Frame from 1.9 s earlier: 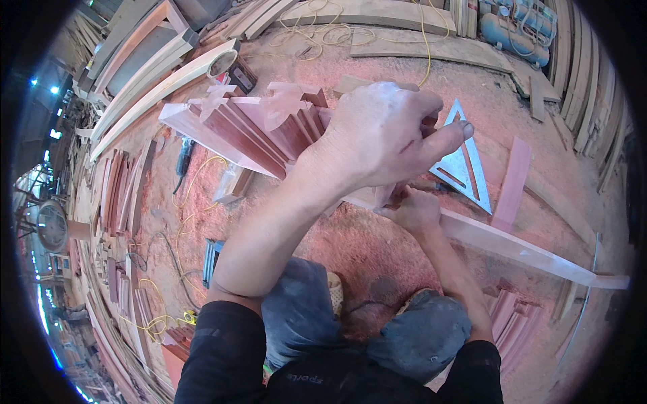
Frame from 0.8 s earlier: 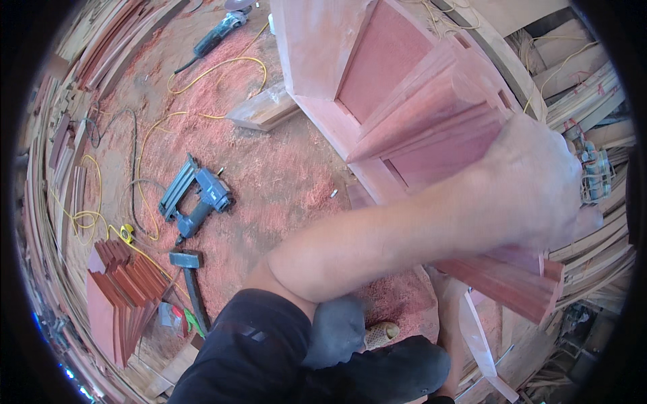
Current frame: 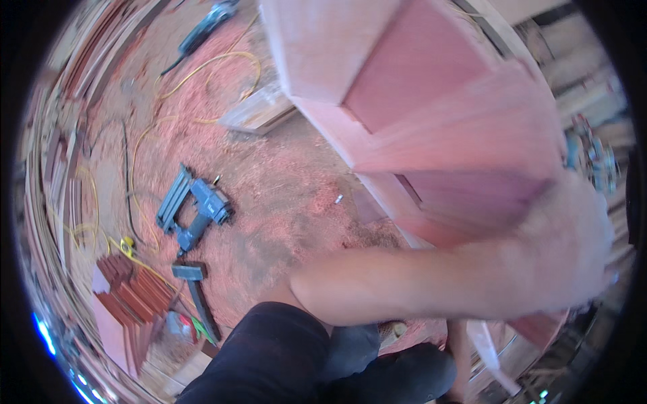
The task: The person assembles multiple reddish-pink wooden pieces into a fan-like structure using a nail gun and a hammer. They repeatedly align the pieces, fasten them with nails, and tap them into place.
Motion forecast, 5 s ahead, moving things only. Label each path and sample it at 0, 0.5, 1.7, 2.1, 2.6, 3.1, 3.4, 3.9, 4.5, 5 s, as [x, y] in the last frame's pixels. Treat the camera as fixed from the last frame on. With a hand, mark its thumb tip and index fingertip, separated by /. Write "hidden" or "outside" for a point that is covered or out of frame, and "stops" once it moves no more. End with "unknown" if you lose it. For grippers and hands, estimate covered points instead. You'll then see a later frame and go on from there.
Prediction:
reddish-pink wooden panel assembly: [435, 151] [453, 203] [480, 235] [477, 230] [459, 210] [469, 235] [472, 239] [452, 169] [435, 209] [461, 230]
left hand: [592, 272]/[569, 243] [588, 230]/[546, 200] [496, 297]/[570, 239] [503, 299]/[569, 251] [505, 308]/[570, 258] [497, 328]/[564, 276] [495, 326]/[562, 271] [498, 321]/[567, 270] [524, 279]/[541, 245] [524, 324]/[565, 257]
right hand: [433, 277]/[445, 261] [422, 261]/[439, 244] [415, 258]/[425, 244] [432, 271]/[438, 248] [436, 269]/[446, 257] [433, 262]/[443, 238] [433, 262]/[443, 239] [430, 260]/[442, 237] [433, 257]/[439, 239] [437, 262]/[448, 239]

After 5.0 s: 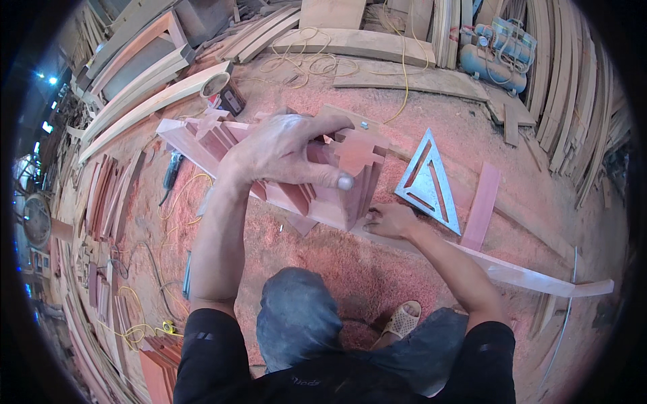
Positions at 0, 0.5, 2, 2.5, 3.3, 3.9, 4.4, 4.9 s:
reddish-pink wooden panel assembly: [303, 182] [270, 163] [262, 158] [269, 158] [305, 179] [254, 159] [271, 158] [269, 162]
metal triangle square: [430, 185] [430, 185] [430, 185] [430, 185] [430, 185] [430, 185] [432, 187] [443, 159]
left hand: [345, 186]/[346, 122] [358, 196]/[346, 139] [359, 195]/[349, 142] [364, 193]/[353, 145] [345, 194]/[348, 127] [352, 196]/[352, 135] [352, 198]/[354, 129] [342, 192]/[351, 131]
right hand: [366, 228]/[372, 207] [351, 230]/[366, 211] [368, 230]/[369, 207] [375, 228]/[379, 214] [360, 230]/[363, 204] [399, 132]/[387, 119] [438, 207]/[445, 206] [463, 194]/[465, 191]

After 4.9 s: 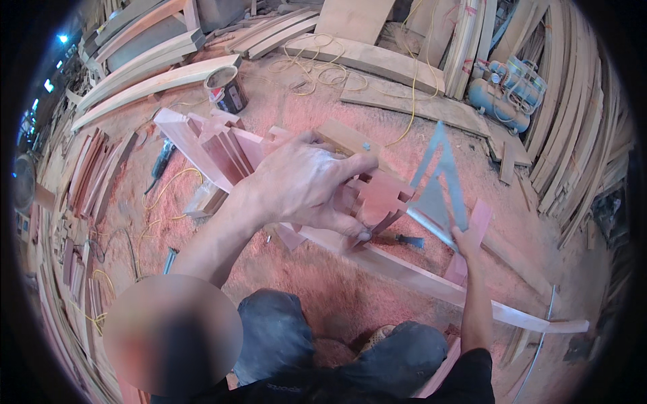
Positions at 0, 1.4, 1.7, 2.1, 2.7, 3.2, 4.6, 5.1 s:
reddish-pink wooden panel assembly: [278, 182] [261, 171] [255, 166] [260, 171] [283, 198] [262, 174] [304, 170] [298, 177]
metal triangle square: [440, 192] [425, 236] [428, 238] [447, 202] [434, 240] stops
left hand: [350, 225]/[369, 163] [363, 232]/[368, 172] [366, 229]/[364, 178] [361, 232]/[368, 169] [352, 227]/[365, 163] [368, 226]/[377, 153] [201, 292]/[186, 285] [205, 338]/[186, 334]
right hand: [454, 228]/[456, 225] [436, 264]/[439, 261] [435, 270]/[439, 268] [457, 246]/[459, 249] [382, 240]/[398, 198] [362, 227]/[393, 192] [397, 222]/[421, 200] [406, 205]/[424, 186]

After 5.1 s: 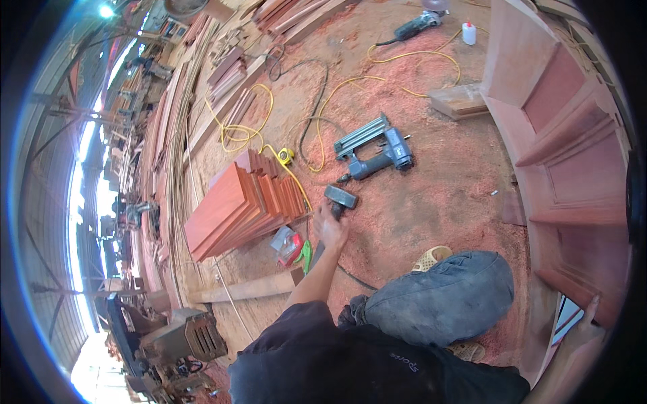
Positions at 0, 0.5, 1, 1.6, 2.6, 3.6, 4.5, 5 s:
reddish-pink wooden panel assembly: [561, 172] [581, 206] [593, 208] [592, 207] [589, 205] stops
square-headed hammer: [338, 207] [346, 207] [497, 230] [523, 250] [522, 252] [526, 254] [525, 254] [519, 209]
left hand: [344, 217]/[327, 200] [351, 214]/[348, 202] [487, 240]/[491, 228] [513, 260]/[508, 257] [510, 261]/[505, 257] [513, 263]/[507, 261] [512, 260]/[506, 259] [499, 215]/[497, 211]
right hand: [596, 296]/[609, 294] [580, 292]/[600, 292] [588, 282]/[614, 284] [588, 280]/[613, 291] [586, 280]/[612, 287] [586, 281]/[611, 288] [587, 280]/[613, 287] [580, 283]/[605, 289]

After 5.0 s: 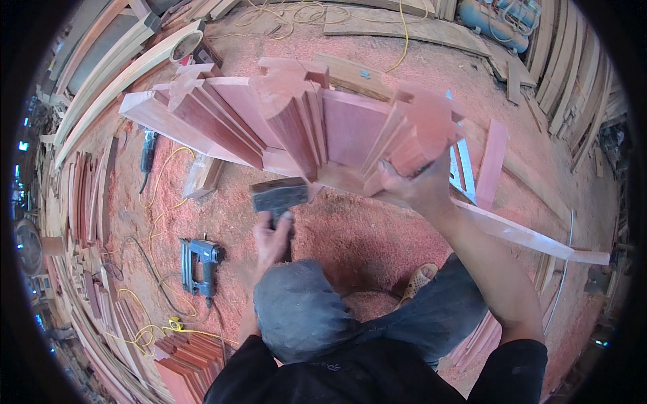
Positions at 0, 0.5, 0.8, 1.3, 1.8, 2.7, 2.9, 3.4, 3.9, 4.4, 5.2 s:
reddish-pink wooden panel assembly: [298, 126] [295, 140] [306, 153] [318, 152] [301, 152] [304, 145] [304, 142] [302, 147] [304, 139] [301, 144] [295, 163]
blue pneumatic nail gun: [201, 266] [201, 266] [201, 266] [202, 263] [167, 247] [353, 68] [351, 92] [347, 102] [347, 111] [348, 109] [300, 66]
square-headed hammer: [279, 200] [126, 169] [209, 235] [236, 273] stops
left hand: [287, 213]/[286, 211] [143, 195]/[142, 188] [220, 242]/[222, 252] [225, 271]/[205, 261] [161, 235]/[155, 233] [378, 86]/[367, 95] [374, 106]/[367, 115] [372, 113]/[366, 124] [368, 121]/[366, 129] [370, 120]/[366, 128] [281, 81]/[301, 56]
right hand: [379, 166]/[414, 126] [385, 188]/[386, 166] [437, 196]/[440, 181] [458, 208]/[461, 192] [383, 198]/[384, 182] [394, 200]/[410, 199] [396, 206]/[413, 202] [398, 214]/[409, 211] [395, 209]/[410, 202] [397, 211]/[410, 207] [372, 211]/[376, 189]

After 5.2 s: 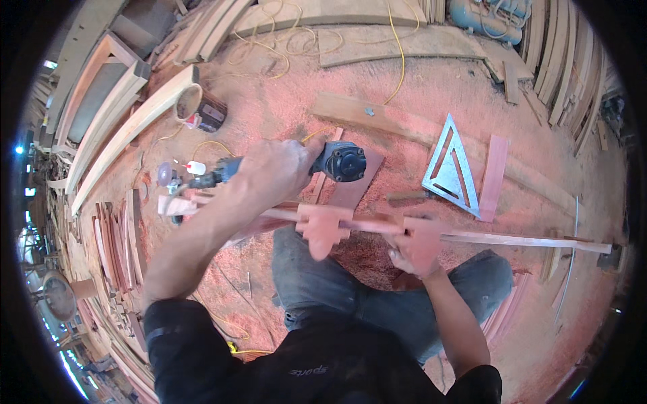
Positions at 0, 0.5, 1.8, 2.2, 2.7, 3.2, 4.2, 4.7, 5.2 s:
reddish-pink wooden panel assembly: [323, 224] [334, 210] stops
metal triangle square: [452, 170] [452, 170] [449, 172] [482, 155] [459, 206] [451, 204] [450, 198] [454, 200] [456, 201]
blue pneumatic nail gun: [318, 164] [314, 154] [307, 151] [318, 150] [319, 145] [318, 147] [327, 146] [320, 206] [320, 206]
left hand: [303, 171]/[314, 142] [309, 167]/[319, 140] [301, 171]/[309, 144] [304, 172]/[305, 147] [301, 170]/[310, 144] [301, 166]/[307, 147] [309, 163]/[324, 117] [341, 218]/[368, 192] [339, 218]/[370, 193]
right hand: [389, 254]/[391, 236] outside/[424, 385] [461, 188]/[470, 180] [490, 184]/[491, 179] [475, 224]/[473, 219] [464, 229]/[467, 219] [463, 222]/[468, 217] stops

